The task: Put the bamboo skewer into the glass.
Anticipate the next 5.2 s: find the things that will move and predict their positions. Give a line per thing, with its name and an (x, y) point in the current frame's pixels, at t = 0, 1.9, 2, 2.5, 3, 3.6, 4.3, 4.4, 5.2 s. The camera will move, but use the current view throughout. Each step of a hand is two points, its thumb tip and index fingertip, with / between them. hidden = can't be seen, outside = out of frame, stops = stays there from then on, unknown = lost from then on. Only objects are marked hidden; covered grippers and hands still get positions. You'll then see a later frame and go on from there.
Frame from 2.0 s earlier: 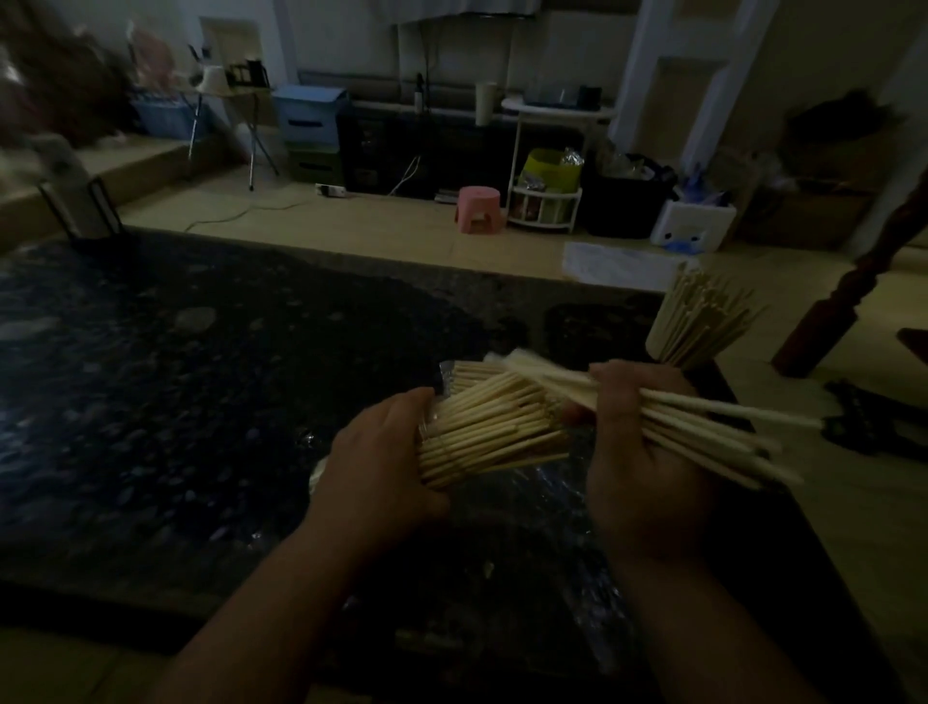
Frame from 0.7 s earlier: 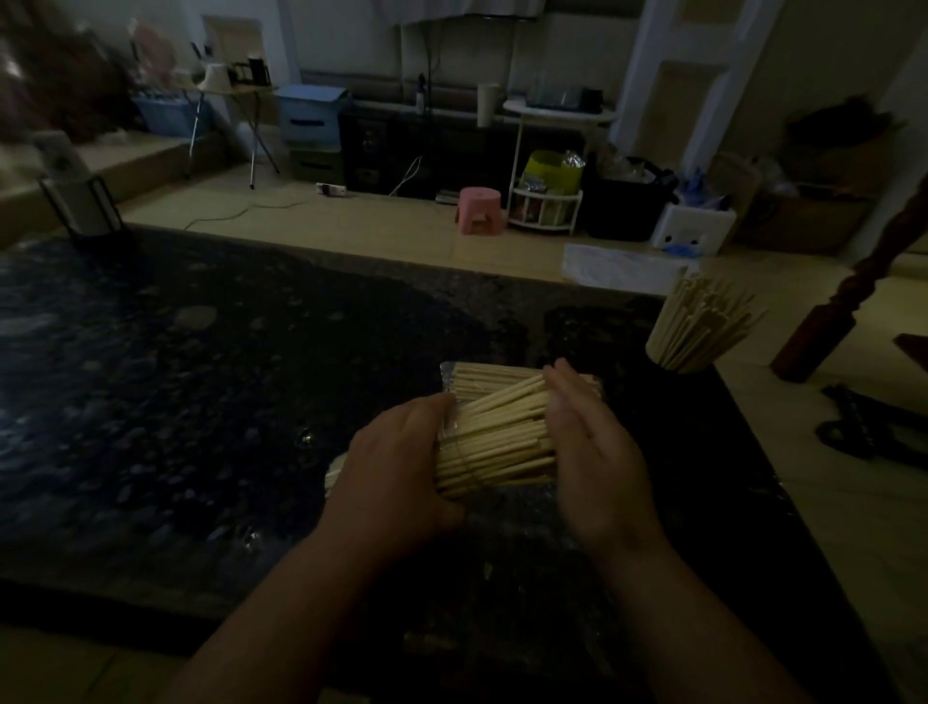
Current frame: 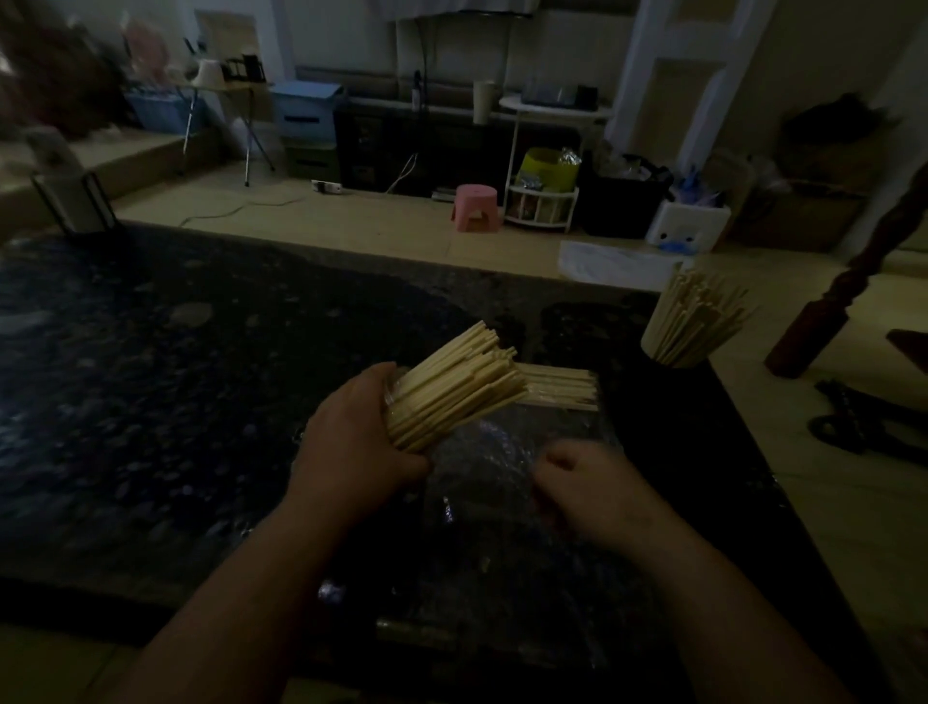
clear glass filled with bamboo skewers: (362, 433) (363, 405) (360, 409) (357, 421) (354, 449) (372, 461) (393, 455) stops
small bunch of bamboo skewers: hidden (541, 431) (536, 434) (538, 469) (577, 529) (636, 393) (610, 397) (606, 399) (510, 424)
clear plastic bag of skewers: (519, 479) (543, 444) (540, 448) (534, 466) (525, 488) stops
left hand: (434, 461)/(400, 363) (431, 423)/(381, 340) (429, 426)/(379, 341) (436, 439)/(378, 340) (441, 469)/(404, 381) (441, 495)/(425, 387) (458, 495)/(448, 386) (460, 498)/(454, 389) (465, 495)/(456, 384)
right hand: (531, 464)/(537, 493) (487, 441)/(498, 435) (491, 435)/(500, 430) (488, 467)/(498, 425) (513, 524)/(513, 521) (604, 381)/(600, 402) (625, 348)/(591, 387) (618, 352)/(587, 390) (598, 357)/(586, 349)

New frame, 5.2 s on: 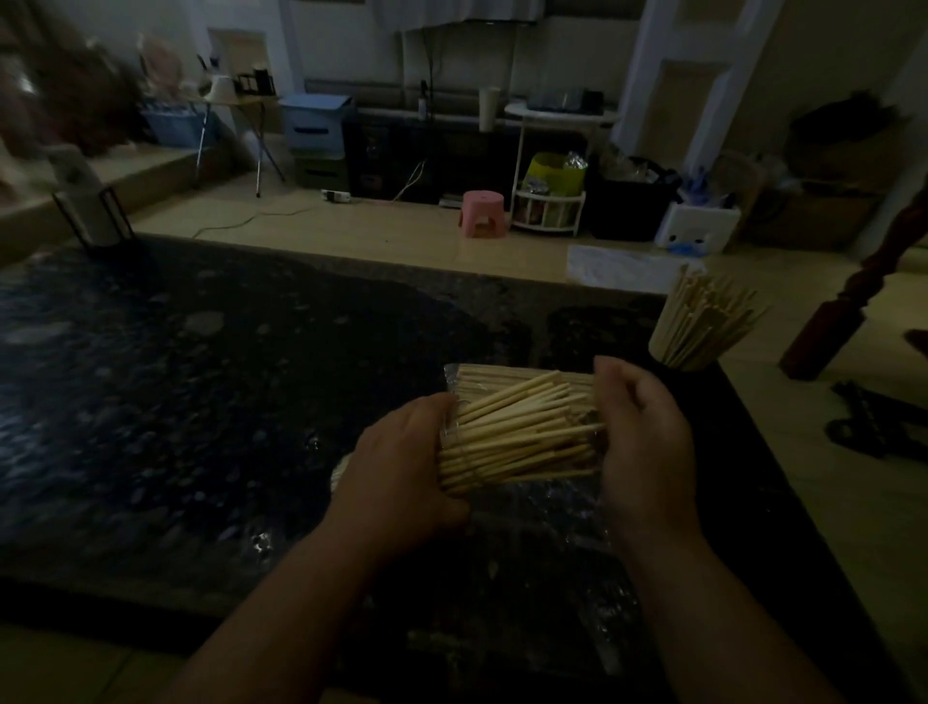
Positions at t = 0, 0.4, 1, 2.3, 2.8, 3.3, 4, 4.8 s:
clear glass filled with bamboo skewers: (406, 460) (406, 463) (376, 442) (366, 399) (367, 399) (365, 401) (365, 424) (362, 442)
small bunch of bamboo skewers: hidden hidden hidden hidden hidden (541, 436) (545, 485) (606, 503)
clear plastic bag of skewers: (529, 494) (529, 494) (524, 486) (552, 441) (552, 441) (551, 441) (541, 470) (528, 492)
left hand: (471, 501)/(462, 390) (473, 503)/(464, 389) (444, 471)/(420, 379) (432, 409)/(385, 336) (434, 409)/(392, 341) (433, 411)/(389, 342) (447, 439)/(388, 336) (439, 464)/(388, 367)
right hand: (601, 362)/(590, 354) (551, 386)/(549, 350) (547, 466)/(540, 472) (504, 418)/(504, 388) unknown

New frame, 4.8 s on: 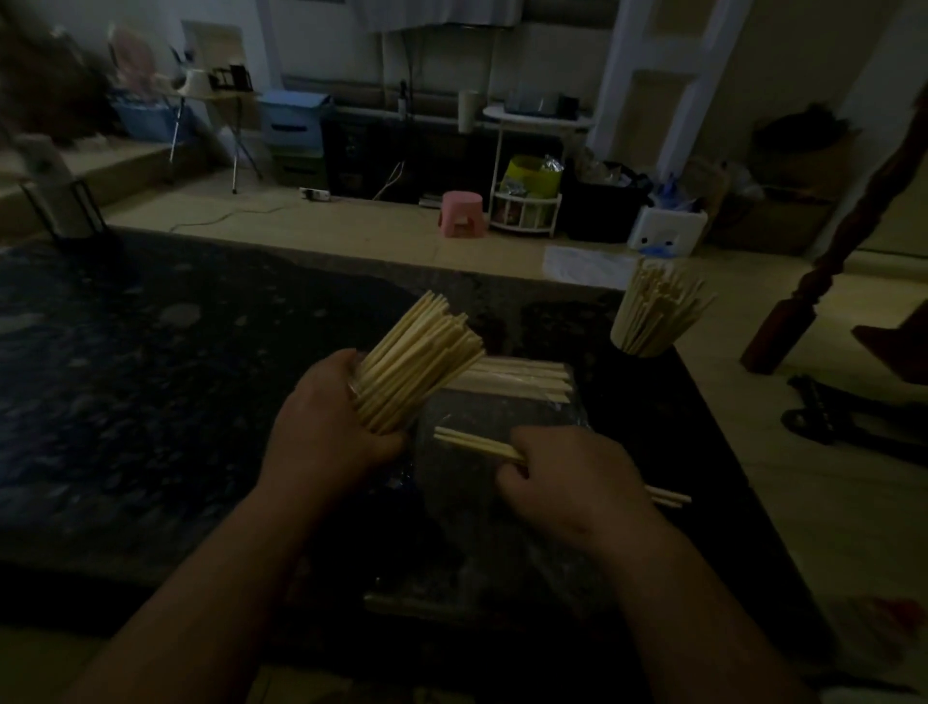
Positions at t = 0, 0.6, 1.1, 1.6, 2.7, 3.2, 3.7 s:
clear glass filled with bamboo skewers: (338, 418) (357, 429) (360, 433) (367, 434) (369, 431) (366, 430) (350, 416)
small bunch of bamboo skewers: (560, 466) (575, 381) (547, 373) (553, 371) (476, 399) hidden hidden
left hand: (410, 437)/(362, 348) (422, 462)/(403, 357) (427, 466)/(408, 363) (428, 465)/(415, 362) (432, 465)/(421, 361) (429, 462)/(416, 358) (417, 443)/(384, 353)
right hand: (493, 448)/(522, 464) (545, 352)/(540, 364) (555, 336)/(521, 360) (566, 332)/(539, 356) (541, 349)/(512, 355) (500, 356)/(504, 323) (518, 426)/(512, 446)

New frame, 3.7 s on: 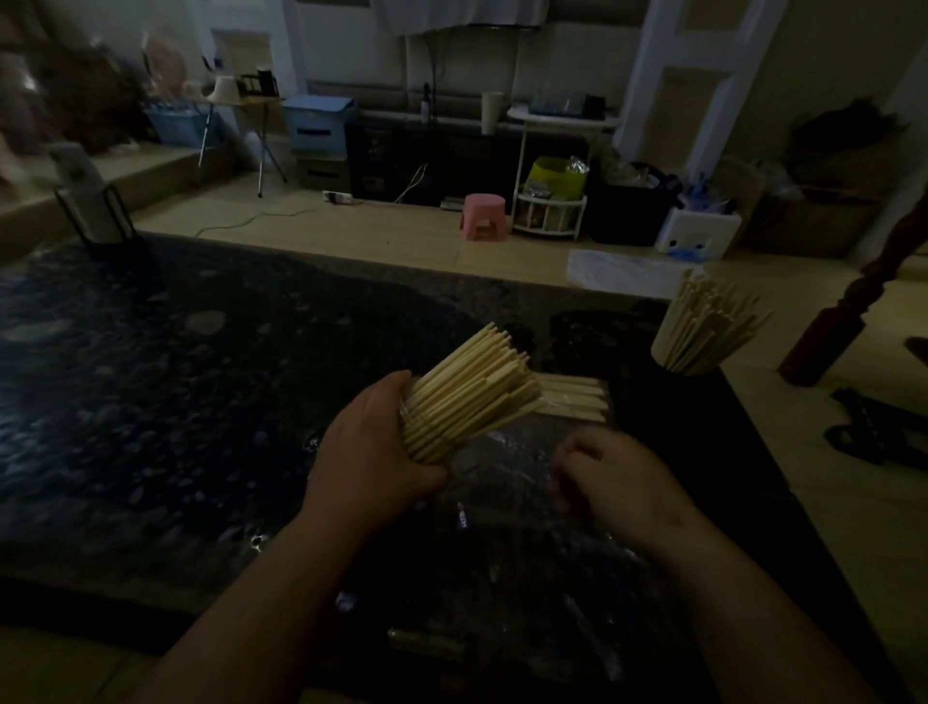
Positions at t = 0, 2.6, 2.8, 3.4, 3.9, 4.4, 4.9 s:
clear glass filled with bamboo skewers: (378, 440) (360, 404) (365, 409) (371, 440) (373, 457) (384, 461) (384, 459)
small bunch of bamboo skewers: hidden hidden (554, 441) (586, 536) (623, 469) (647, 417) (649, 406)
clear plastic bag of skewers: (528, 488) hidden (552, 458) (545, 495) (533, 498) stops
left hand: (448, 471)/(414, 372) (431, 417)/(384, 342) (436, 423)/(389, 342) (447, 461)/(392, 359) (454, 483)/(420, 388) (454, 497)/(440, 394) (453, 493)/(437, 395)

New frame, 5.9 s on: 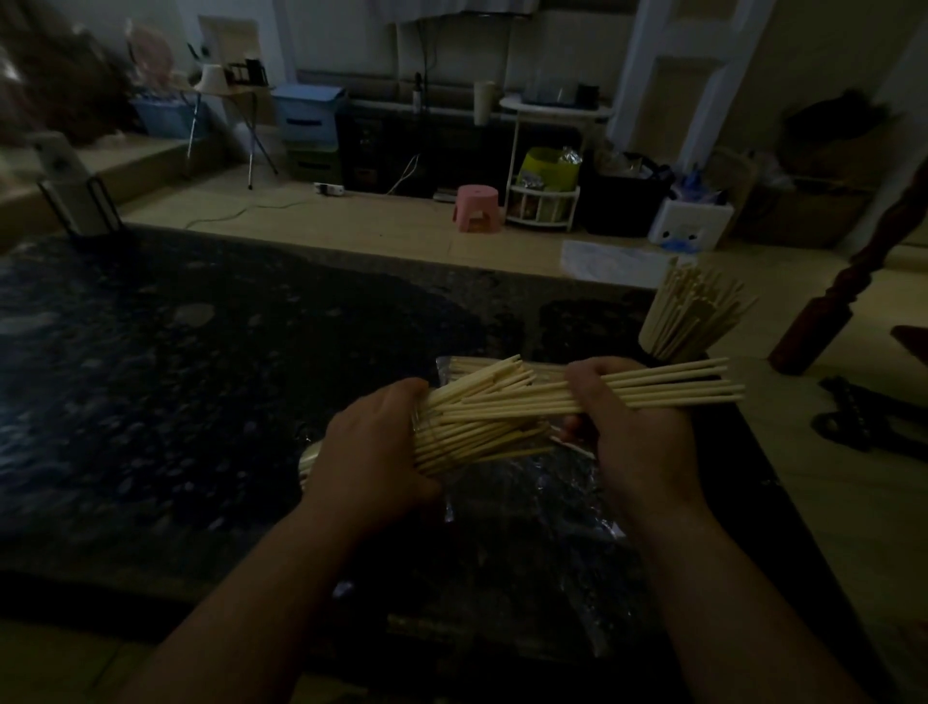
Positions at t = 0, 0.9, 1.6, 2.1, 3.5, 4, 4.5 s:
clear glass filled with bamboo skewers: (376, 449) (386, 452) (379, 447) (362, 431) (363, 401) (364, 401) (367, 414)
small bunch of bamboo skewers: (583, 395) (507, 418) hidden hidden hidden hidden hidden
small bunch of bamboo skewers: hidden hidden hidden hidden hidden (537, 419) (535, 482)
clear plastic bag of skewers: (519, 482) (519, 482) (519, 482) (514, 478) hidden (542, 440) (533, 462)
left hand: (443, 482)/(429, 379) (453, 488)/(448, 382) (447, 477)/(432, 373) (431, 458)/(402, 366) (427, 415)/(379, 338) (433, 417)/(385, 339) (441, 430)/(388, 339)
right hand: (574, 364)/(571, 373) (611, 362)/(595, 346) (584, 368)/(561, 362) (525, 465)/(525, 489) unknown

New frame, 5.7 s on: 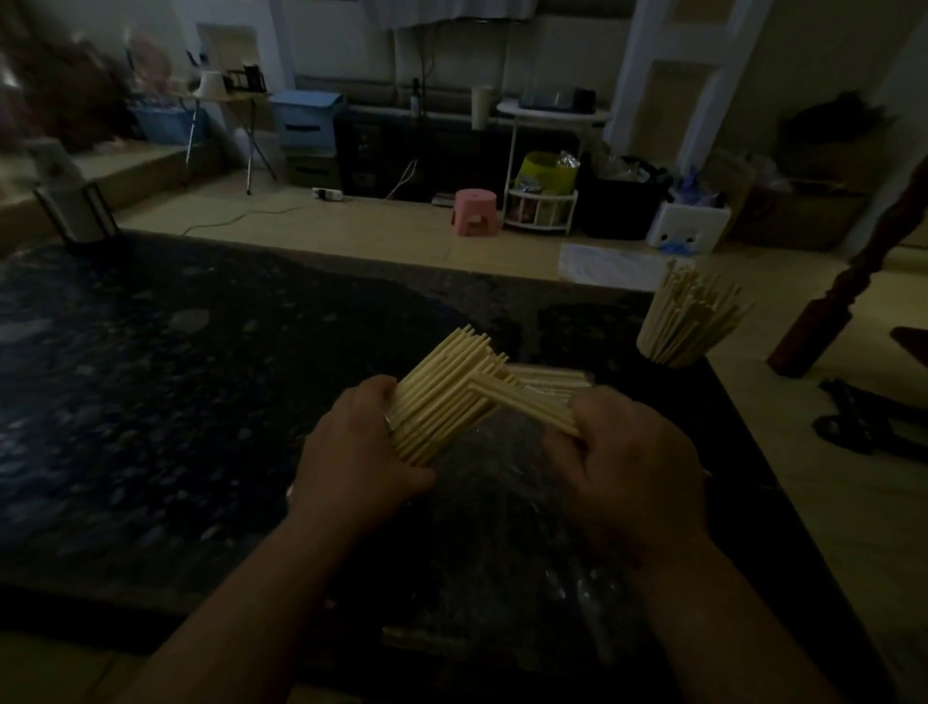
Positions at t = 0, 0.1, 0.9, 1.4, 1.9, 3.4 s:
clear glass filled with bamboo skewers: (362, 446) (368, 445) (369, 456) (379, 459) (384, 463) (353, 435)
small bunch of bamboo skewers: (583, 424) (591, 414) (588, 399) (538, 416) (497, 418) hidden
left hand: (438, 472)/(396, 377) (439, 474)/(404, 377) (441, 486)/(421, 383) (451, 497)/(439, 387) (459, 502)/(454, 392) (428, 459)/(389, 366)
right hand: (552, 415)/(573, 438) (547, 401)/(569, 422) (561, 357)/(530, 377) (506, 399)/(523, 362) (548, 373)/(607, 344) (534, 487)/(523, 499)

